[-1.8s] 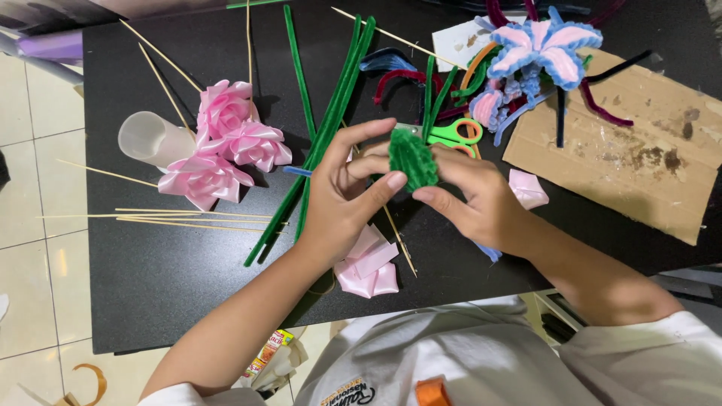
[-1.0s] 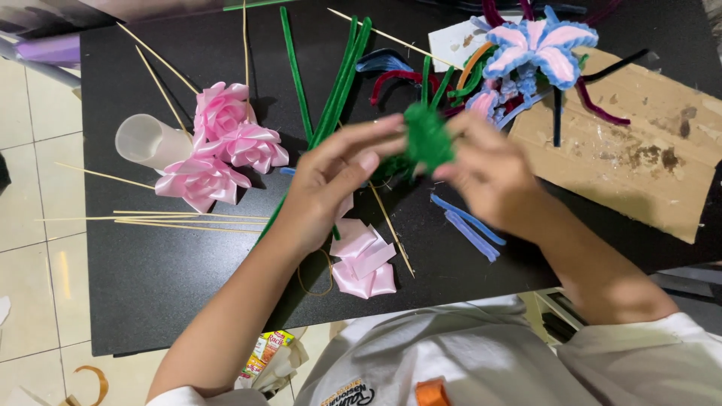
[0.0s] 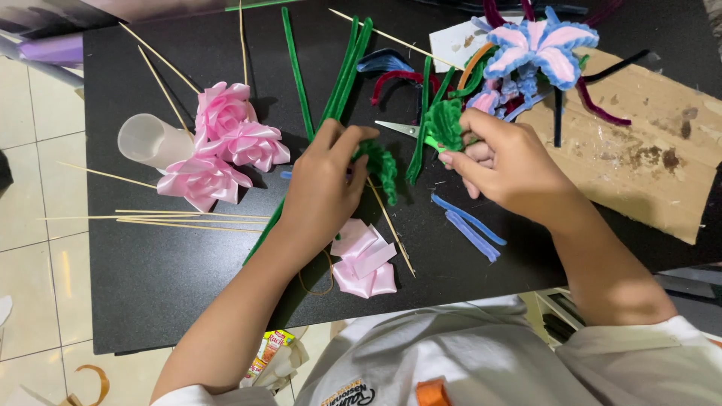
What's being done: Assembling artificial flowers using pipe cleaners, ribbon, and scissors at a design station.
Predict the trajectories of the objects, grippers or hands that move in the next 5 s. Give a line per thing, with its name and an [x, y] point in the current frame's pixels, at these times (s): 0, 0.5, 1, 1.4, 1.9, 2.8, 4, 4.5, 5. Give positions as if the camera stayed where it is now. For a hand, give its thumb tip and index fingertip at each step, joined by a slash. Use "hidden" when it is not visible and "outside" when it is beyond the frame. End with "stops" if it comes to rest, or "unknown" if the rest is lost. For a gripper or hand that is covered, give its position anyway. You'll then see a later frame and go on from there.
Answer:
green pipe cleaner leaf: [444, 124] [437, 141] [443, 142] [476, 106] [451, 129] [415, 176] stops
green pipe cleaner leaf: [380, 167] [384, 143] stops
long green pipe cleaner: [341, 85] [341, 85] [341, 85] [341, 85] [341, 85] [340, 110] [328, 106] [323, 108] [311, 101]
long green pipe cleaner: [316, 138] [316, 138] [316, 138] [316, 138] [327, 120] [343, 92] [370, 118] [380, 141] [376, 158]
long green pipe cleaner: [326, 136] [326, 136] [326, 136] [326, 136] [334, 119] [347, 92] [331, 83] [334, 88] [318, 87]
long green pipe cleaner: [313, 159] [313, 159] [313, 159] [313, 159] [323, 139] [340, 107] [336, 157] stops
short blue pipe cleaner: [287, 175] [287, 175] [287, 175] [287, 175] [287, 175] [358, 182] [361, 176] [347, 169] [351, 192]
left hand: [358, 163]/[374, 138] [422, 196]/[424, 165] [416, 188]/[417, 185] [423, 223]/[420, 233] [357, 164]/[375, 133] [328, 156]/[334, 118] [331, 136]/[349, 115] [315, 130]/[305, 86] [319, 142]/[325, 107]
right hand: [457, 159]/[456, 151] [431, 186]/[426, 176] [424, 184]/[412, 177] [456, 139]/[436, 123] [429, 180]/[418, 147] [426, 169]/[430, 173] [425, 162]/[411, 147] [423, 166]/[408, 142] [403, 199]/[372, 189]

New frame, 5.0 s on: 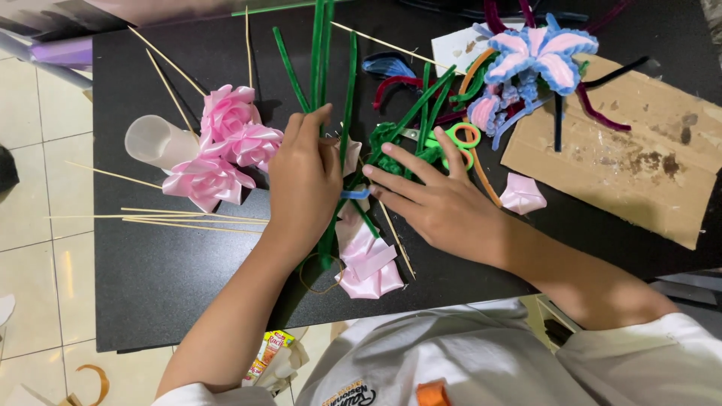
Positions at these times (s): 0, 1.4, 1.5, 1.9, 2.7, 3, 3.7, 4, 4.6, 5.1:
green pipe cleaner leaf: [384, 144] [384, 144] [384, 144] [384, 144] [384, 144] [376, 137] [351, 116] [386, 118] [375, 114] [368, 117]
long green pipe cleaner: [317, 104] [231, 125] [283, 124] [478, 161] [509, 169] [505, 171] [505, 176] [504, 176] [506, 176] [522, 121]
long green pipe cleaner: [390, 138] [390, 138] [390, 138] [390, 138] [384, 132] [372, 122] [346, 105] [369, 125] [374, 120] [365, 132]
long green pipe cleaner: [324, 90] [346, 137] [346, 137] [346, 137] [360, 123] [355, 112] [331, 110] [364, 122] [349, 116] [340, 123]
long green pipe cleaner: [344, 141] [344, 141] [344, 141] [344, 141] [353, 121] [352, 114] [348, 112] stops
short blue pipe cleaner: [354, 194] [332, 204] [318, 202] [323, 190] hidden hidden [326, 247] [333, 244] [360, 232] [322, 258]
left hand: [324, 144]/[330, 110] [255, 138]/[227, 87] [296, 141]/[296, 96] [424, 218]/[441, 227] [349, 169]/[353, 144] [343, 164]/[348, 134] [337, 149]/[324, 92] [365, 154]/[351, 92] [359, 154]/[362, 117] [358, 164]/[349, 143]
right hand: [405, 201]/[375, 191] [409, 214]/[386, 207] [432, 196]/[421, 172] [485, 143]/[459, 157] [526, 95]/[508, 89] [529, 93]/[508, 89] [523, 97]/[506, 92] [524, 97]/[506, 92] [521, 100]/[502, 96] [487, 116]/[472, 99]

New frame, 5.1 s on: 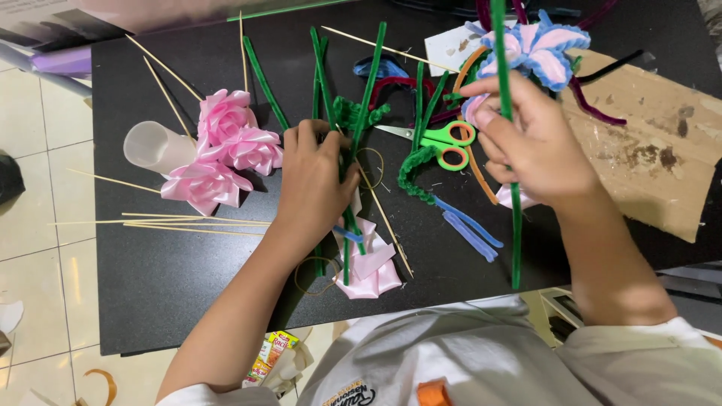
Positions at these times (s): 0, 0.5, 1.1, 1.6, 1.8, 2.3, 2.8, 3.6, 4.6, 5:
long green pipe cleaner: [508, 118] [531, 130] [509, 131] [507, 136] [503, 135] [484, 146] [500, 162] [511, 170] [605, 116] [498, 205]
long green pipe cleaner: [284, 124] [284, 124] [284, 124] [284, 124] [274, 136] [266, 126] stops
long green pipe cleaner: [358, 133] [346, 130] [346, 130] [346, 130] [334, 134] stops
long green pipe cleaner: [333, 124] [332, 113] [333, 127] [333, 127] [314, 131] stops
long green pipe cleaner: [316, 111] [316, 111] [316, 111] [316, 111] [289, 155] stops
wooden skewer: [380, 210] [380, 210] [387, 216] [411, 204] [406, 186] [284, 140] [280, 125] [321, 124] [507, 143] [442, 251]
left hand: [353, 165]/[343, 144] [340, 158]/[350, 128] [365, 199]/[384, 200] [384, 180]/[394, 200] [392, 181]/[410, 180] [316, 151]/[310, 146] [291, 137]/[289, 120] [328, 138]/[335, 110] [347, 202]/[366, 147] [404, 215]/[419, 153]
right hand: [476, 114]/[462, 97] [518, 78]/[485, 83] [488, 108]/[459, 107] [478, 114]/[449, 111] [474, 120]/[448, 116] [467, 130]/[454, 134] [448, 158]/[422, 159] [423, 193]/[424, 191] [670, 95]/[622, 102] [463, 170]/[457, 191]

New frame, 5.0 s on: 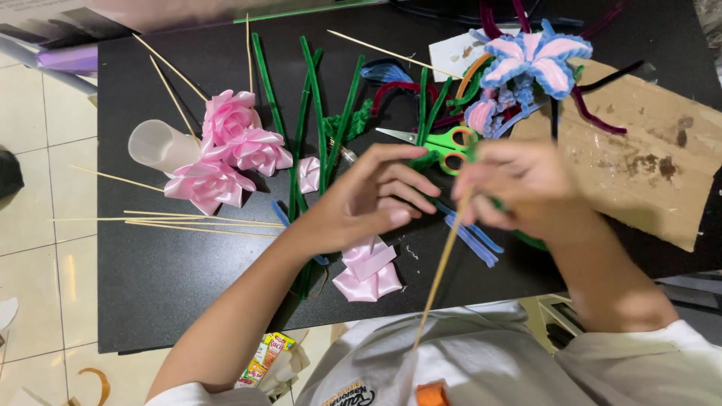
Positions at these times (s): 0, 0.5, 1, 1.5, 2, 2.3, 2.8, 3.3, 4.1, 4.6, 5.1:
long green pipe cleaner: [502, 209] [469, 202] [469, 199] [460, 196] [460, 196] [459, 196] [463, 200] [463, 203] [465, 206] [461, 182] [441, 104]
wooden skewer: [446, 254] [394, 257] [352, 249] [361, 228] [397, 185] [398, 187] [405, 187] [419, 183] [410, 192] [384, 229] [406, 152]
left hand: [409, 217]/[424, 156] [417, 208]/[417, 167] [411, 197]/[417, 157] [401, 187]/[408, 162] [403, 187]/[406, 168] [402, 186]/[406, 167] [402, 189]/[407, 179] [414, 194]/[417, 200] [410, 199]/[408, 157] [413, 166]/[420, 151] [362, 85]/[354, 57]
right hand: [467, 173]/[461, 194] [421, 185]/[429, 211] [428, 172]/[434, 197] [420, 174]/[408, 186] [420, 177]/[409, 186] [418, 176]/[409, 188] [423, 180]/[413, 198] [426, 185]/[428, 209] [423, 188]/[422, 198] [416, 187]/[422, 172] [377, 117]/[389, 118]

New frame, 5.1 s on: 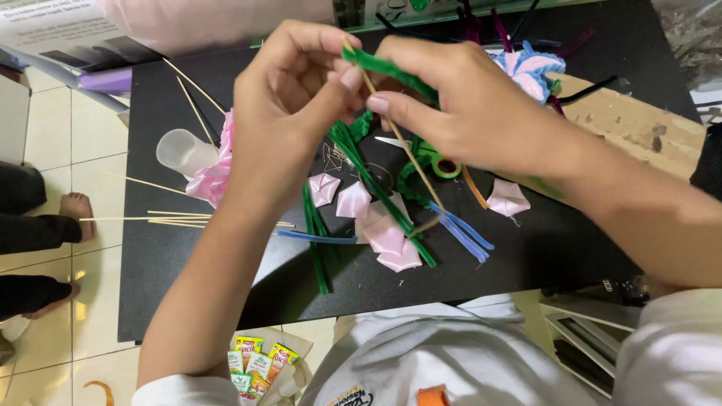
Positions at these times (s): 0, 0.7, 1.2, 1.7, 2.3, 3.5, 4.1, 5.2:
long green pipe cleaner: [423, 88] [391, 82] [603, 75] [612, 147] [627, 116] [639, 99] [654, 116] [638, 152]
wooden skewer: [395, 130] [300, 122] [466, 158] [461, 92] [462, 120] [629, 48] hidden [624, 120]
left hand: [357, 71]/[351, 49] [241, 12]/[251, 30] [410, 97]/[415, 94] [458, 97]/[461, 96] [458, 119]/[451, 121] [467, 120]/[459, 125] [462, 129]/[473, 108] [471, 116]/[461, 118]
right hand: [371, 101]/[381, 102] [395, 128]/[379, 108] [432, 119]/[446, 79] [470, 103]/[476, 97] [474, 119]/[473, 115] [501, 105]/[483, 104] [486, 111]/[486, 108] [486, 113]/[490, 111]

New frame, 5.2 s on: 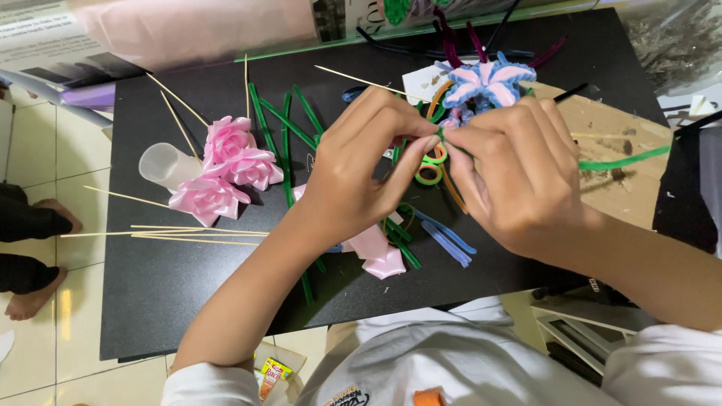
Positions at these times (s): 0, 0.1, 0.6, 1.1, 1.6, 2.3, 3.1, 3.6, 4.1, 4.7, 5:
long green pipe cleaner: [584, 165] [584, 158] [570, 146] [559, 152] [468, 124] [450, 123] [437, 116] [416, 123] [412, 112] [426, 126] [446, 154]
wooden skewer: [570, 135] [574, 126] [570, 99] [562, 100] [569, 114] [569, 125] [507, 63] [544, 61] [557, 58] [572, 118] [555, 182]
left hand: [434, 135]/[425, 136] [429, 131]/[422, 134] [417, 117]/[409, 125] [415, 118]/[402, 133] [420, 127]/[434, 107] [405, 116]/[404, 120] [393, 106]/[389, 102] [391, 118]/[388, 112] [391, 111]/[390, 108] [410, 128]/[410, 128] [425, 158]/[425, 162]
right hand: [450, 131]/[453, 130] [445, 131]/[452, 126] [436, 118]/[439, 113] [436, 127]/[434, 114] [445, 119]/[439, 113] [431, 121]/[431, 116] [420, 96]/[415, 90] [413, 144]/[420, 139] [417, 134]/[430, 131] [438, 134]/[447, 122] [453, 145]/[458, 144]

